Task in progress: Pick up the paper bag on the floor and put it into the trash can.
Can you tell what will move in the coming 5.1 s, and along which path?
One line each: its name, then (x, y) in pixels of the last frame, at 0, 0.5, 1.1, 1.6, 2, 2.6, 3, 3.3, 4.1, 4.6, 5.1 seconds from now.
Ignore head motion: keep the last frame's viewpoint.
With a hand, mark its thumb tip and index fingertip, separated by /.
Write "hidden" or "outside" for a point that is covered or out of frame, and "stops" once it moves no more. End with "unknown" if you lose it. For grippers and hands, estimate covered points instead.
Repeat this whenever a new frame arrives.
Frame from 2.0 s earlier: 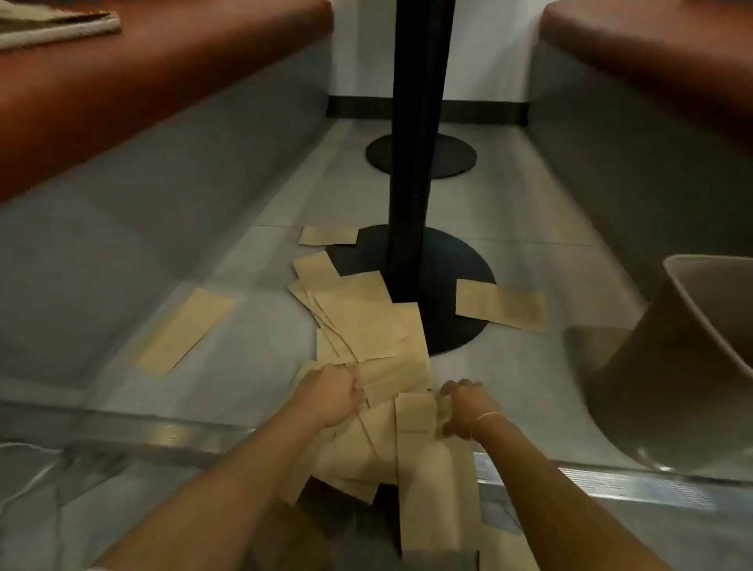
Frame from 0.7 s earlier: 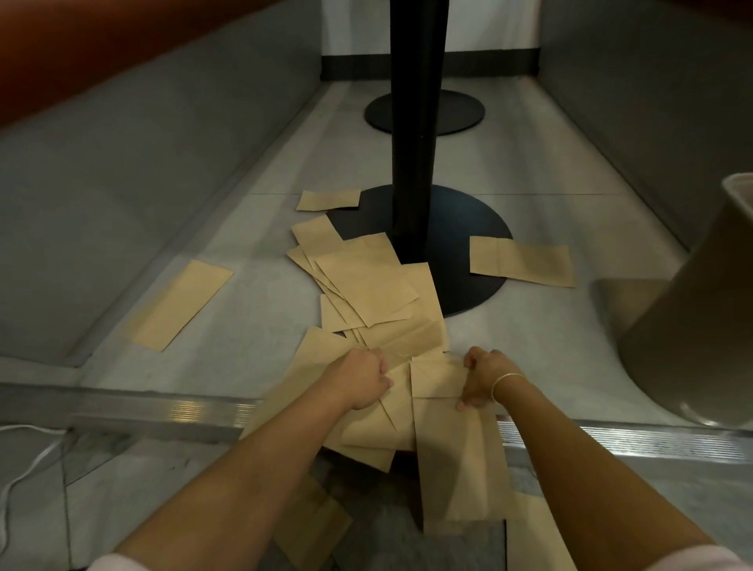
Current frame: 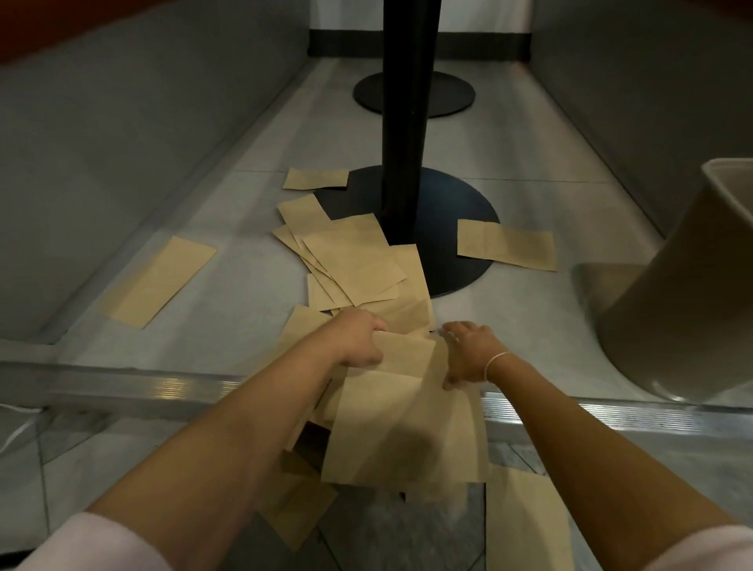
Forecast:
brown paper bag: (394, 412) (401, 406) (455, 318) outside hidden hidden hidden hidden hidden hidden hidden
brown paper bag: (466, 424) (467, 381) (523, 272) outside hidden hidden hidden hidden hidden hidden hidden
brown paper bag: (526, 520) (526, 520) (526, 520) (526, 520) (526, 520) (526, 520) (526, 520) (528, 568) (743, 180) outside hidden
brown paper bag: hidden hidden (442, 443) (442, 443) (442, 443) (442, 443) (438, 439) (440, 433) (571, 210) outside outside
left hand: (378, 353)/(392, 335) (388, 345)/(391, 326) (485, 239)/(477, 238) (520, 255)/(509, 230) (491, 311)/(487, 300) (457, 427)/(454, 373) (443, 427)/(450, 382) (452, 416)/(455, 390) (524, 188)/(519, 186) (697, 90)/(690, 76) (636, 161)/(606, 121)
right hand: (443, 384)/(441, 327) (456, 355)/(457, 344) (514, 245)/(492, 232) outside outside (511, 482)/(522, 472) (514, 523)/(512, 453) (514, 516)/(511, 466) outside outside outside

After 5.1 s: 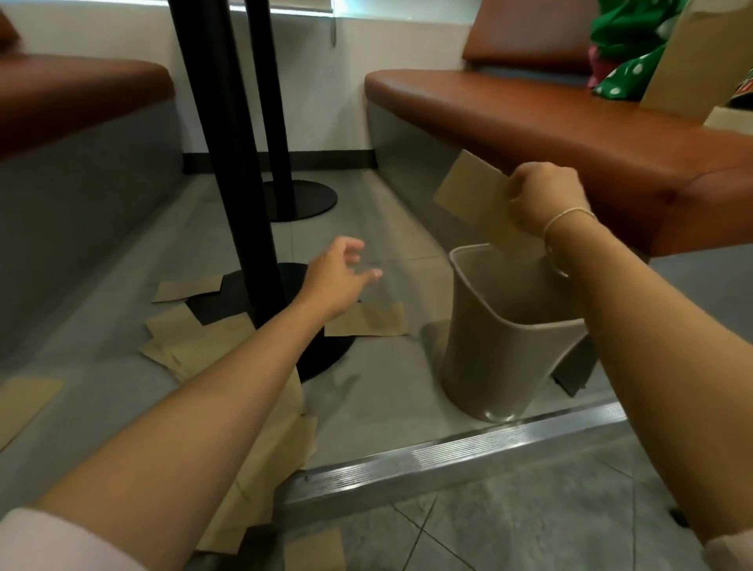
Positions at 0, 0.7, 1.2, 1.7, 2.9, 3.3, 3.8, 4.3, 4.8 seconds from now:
brown paper bag: (314, 551) (314, 551) (314, 551) (314, 551) (314, 551) (314, 551) outside (338, 459) (462, 195)
brown paper bag: (258, 408) (258, 408) (273, 398) (290, 348) hidden hidden hidden hidden hidden
left hand: (382, 264)/(364, 239) (248, 433)/(237, 409) (277, 402)/(275, 399) (287, 348)/(285, 340) unknown
right hand: (520, 193)/(509, 185) (345, 339)/(347, 308) (317, 390)/(313, 353) (320, 317)/(317, 308) unknown

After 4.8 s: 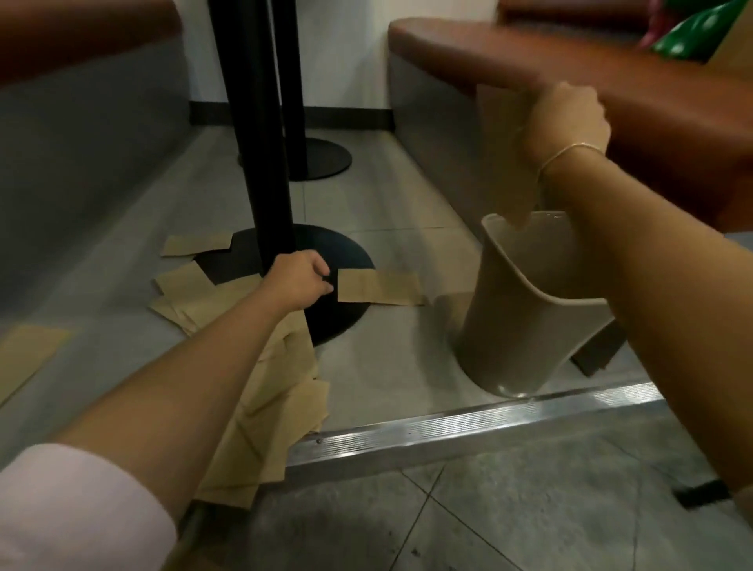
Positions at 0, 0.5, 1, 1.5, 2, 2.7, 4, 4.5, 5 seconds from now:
brown paper bag: (381, 286) (381, 286) (381, 286) (381, 286) (373, 283) (377, 258) hidden hidden hidden
brown paper bag: (226, 304) (226, 304) (226, 304) (235, 312) (233, 313) (254, 278) (515, 152) hidden hidden
left hand: (333, 285)/(329, 272) (294, 313)/(293, 309) (281, 338)/(255, 313) (270, 330)/(254, 325) (261, 326)/(253, 327) (234, 259)/(241, 259) (385, 177)/(374, 138) (244, 300)/(248, 296) (225, 352)/(224, 331)
right hand: (546, 112)/(537, 102) (441, 225)/(443, 211) (350, 306)/(354, 296) (326, 305)/(346, 284) (353, 293)/(352, 291) (383, 205)/(364, 197) (578, 69)/(549, 58) (517, 201)/(525, 205) (315, 301)/(322, 296)

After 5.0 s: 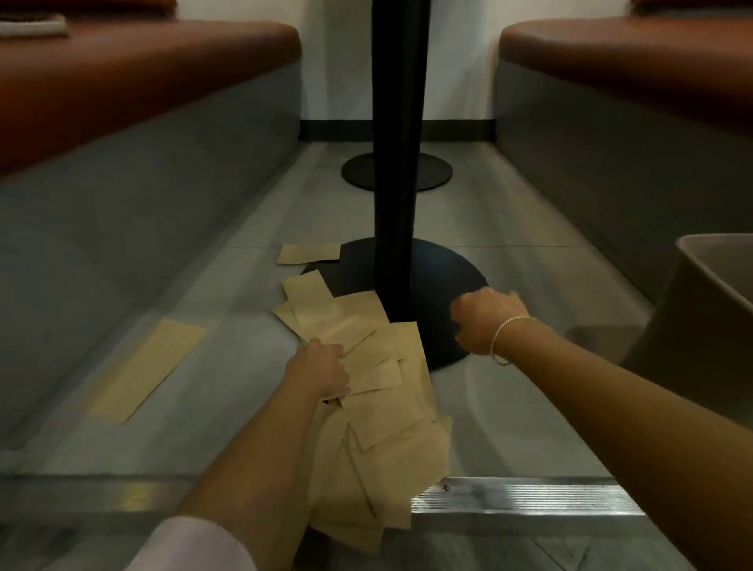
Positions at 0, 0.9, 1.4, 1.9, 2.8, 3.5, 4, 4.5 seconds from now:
brown paper bag: (371, 372) (371, 372) (371, 372) (350, 357) (607, 226) hidden hidden hidden
brown paper bag: (329, 326) (329, 326) (306, 326) (305, 327) (442, 248) outside outside hidden
left hand: (345, 370)/(343, 347) (370, 359)/(345, 334) (345, 349)/(336, 337) (331, 339)/(336, 334) (415, 237)/(411, 241) (668, 191)/(657, 191) (576, 218)/(577, 200) (435, 301)/(441, 294)
right hand: (455, 327)/(460, 322) (411, 365)/(407, 356) (357, 377)/(347, 352) (360, 361)/(357, 356) (631, 174)/(611, 162) outside outside (738, 230)/(742, 229)

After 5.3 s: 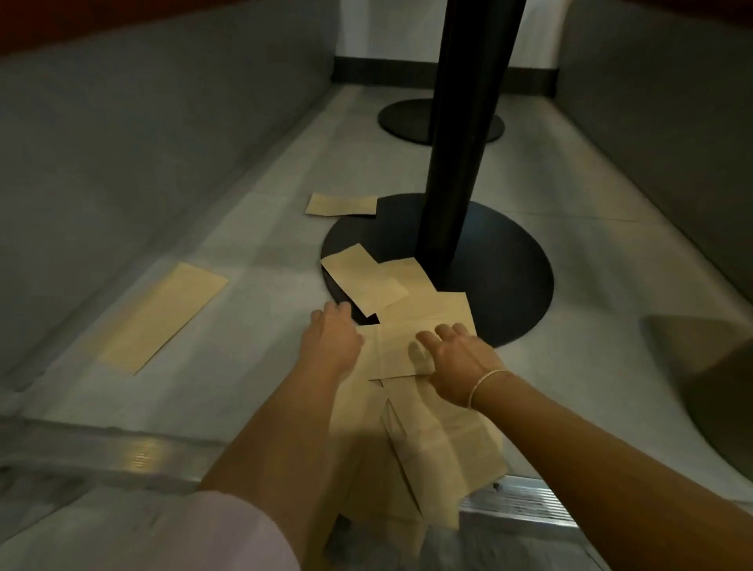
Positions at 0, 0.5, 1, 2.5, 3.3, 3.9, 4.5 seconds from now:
brown paper bag: (406, 341) (406, 341) (393, 341) outside hidden hidden hidden
brown paper bag: (362, 278) (362, 278) (364, 272) outside outside hidden hidden
left hand: (359, 328)/(346, 305) (373, 302)/(365, 291) (357, 303)/(361, 298) (722, 129)/(717, 120) (688, 204)/(684, 209) (402, 305)/(407, 312) (302, 343)/(309, 343)
right hand: (428, 367)/(416, 332) (400, 366)/(399, 333) (409, 345)/(401, 329) outside unknown

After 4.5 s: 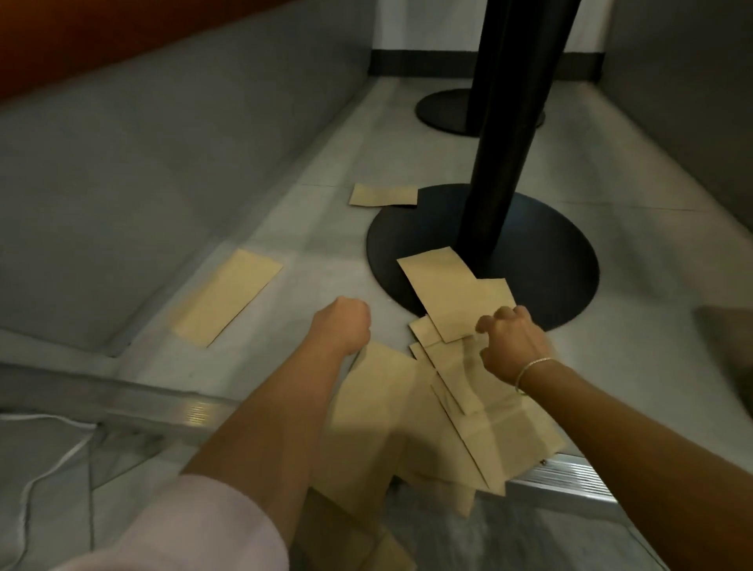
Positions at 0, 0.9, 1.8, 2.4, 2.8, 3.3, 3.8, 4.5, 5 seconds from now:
brown paper bag: (445, 292) (447, 285) outside outside outside hidden hidden hidden hidden
brown paper bag: (367, 424) (372, 427) (436, 295) outside outside outside outside hidden hidden
left hand: (357, 323)/(362, 324) (386, 384)/(392, 326) (424, 261)/(414, 248) outside outside outside (622, 218)/(629, 217) (360, 277)/(355, 261) (272, 286)/(256, 275)
right hand: (483, 340)/(476, 321) (471, 312)/(454, 301) outside unknown

